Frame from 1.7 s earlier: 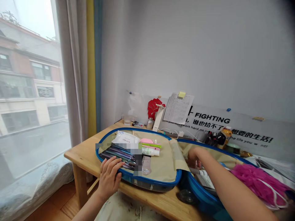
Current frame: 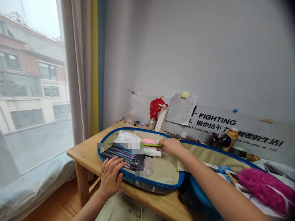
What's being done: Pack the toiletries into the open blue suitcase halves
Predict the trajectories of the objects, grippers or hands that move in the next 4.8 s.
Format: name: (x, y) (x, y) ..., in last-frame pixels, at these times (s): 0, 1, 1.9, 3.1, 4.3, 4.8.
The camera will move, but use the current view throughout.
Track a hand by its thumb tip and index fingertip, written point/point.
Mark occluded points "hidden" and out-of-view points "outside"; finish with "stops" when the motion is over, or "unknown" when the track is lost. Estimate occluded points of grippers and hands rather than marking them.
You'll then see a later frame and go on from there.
right hand: (164, 146)/(158, 145) (191, 159)/(192, 158) (193, 149)/(194, 148) (150, 139)/(151, 135) (174, 135)/(175, 136) (191, 161)/(192, 160)

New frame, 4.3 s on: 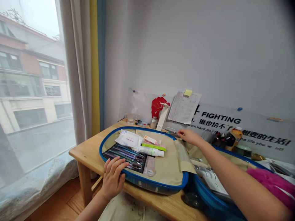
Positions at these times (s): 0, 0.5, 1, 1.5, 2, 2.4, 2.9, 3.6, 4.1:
small clear bottle: hidden hidden hidden (198, 157) (197, 143) (165, 150) (157, 159) (153, 158) (151, 157)
right hand: (176, 135)/(177, 135) (194, 161)/(195, 159) (190, 157)/(192, 157) (195, 163)/(195, 161) (197, 146)/(196, 146) (167, 154)/(165, 149) (163, 154)/(159, 151) (165, 163)/(162, 164) (161, 166)/(155, 161)

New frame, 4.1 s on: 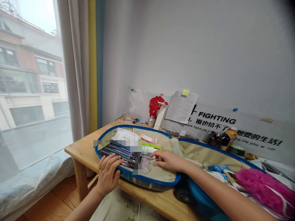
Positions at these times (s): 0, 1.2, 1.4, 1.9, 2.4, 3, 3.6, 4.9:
thin red lip pencil: hidden hidden hidden hidden hidden (164, 145) (150, 161) (146, 160)
right hand: (156, 164)/(150, 159) (168, 142)/(163, 143) (185, 147)/(182, 148) (192, 166)/(194, 165) (196, 165)/(199, 165) (168, 145)/(161, 143) (154, 162)/(153, 162) (189, 161)/(191, 161)

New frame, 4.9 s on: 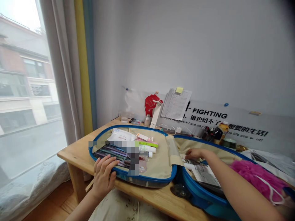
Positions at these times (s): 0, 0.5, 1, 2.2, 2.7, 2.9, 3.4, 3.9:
cream cosmetic tube: (186, 157) hidden hidden (126, 148) stops
magenta bath pouf: (259, 180) (259, 180) (259, 180) (259, 180) (259, 180) (253, 181) (182, 133) (106, 134)

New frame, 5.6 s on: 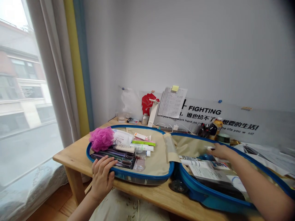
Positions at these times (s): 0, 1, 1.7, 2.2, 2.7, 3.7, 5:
flat pack of cotton swabs: (217, 153) (114, 155) stops
small blue bottle: (206, 158) (206, 158) (206, 158) (206, 158) (205, 151) (202, 140) (125, 142)
right hand: (204, 144)/(206, 142) (118, 150)/(116, 148) (144, 136)/(139, 135) (205, 145)/(207, 144) unknown

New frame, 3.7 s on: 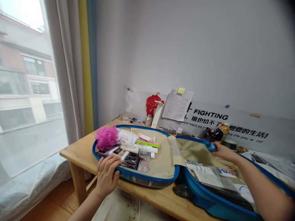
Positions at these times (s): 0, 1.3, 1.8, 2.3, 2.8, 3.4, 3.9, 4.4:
small blue bottle: (210, 145) (130, 142) stops
clear bottle with white cap: (193, 163) (193, 163) (193, 163) (192, 161) (194, 136) (153, 160) stops
right hand: (209, 149)/(206, 146) (172, 132)/(171, 132) (202, 166)/(198, 163) (198, 167)/(192, 163) (194, 141)/(194, 139) (164, 164)/(156, 155) (188, 143)/(185, 144) (194, 169)/(187, 166)

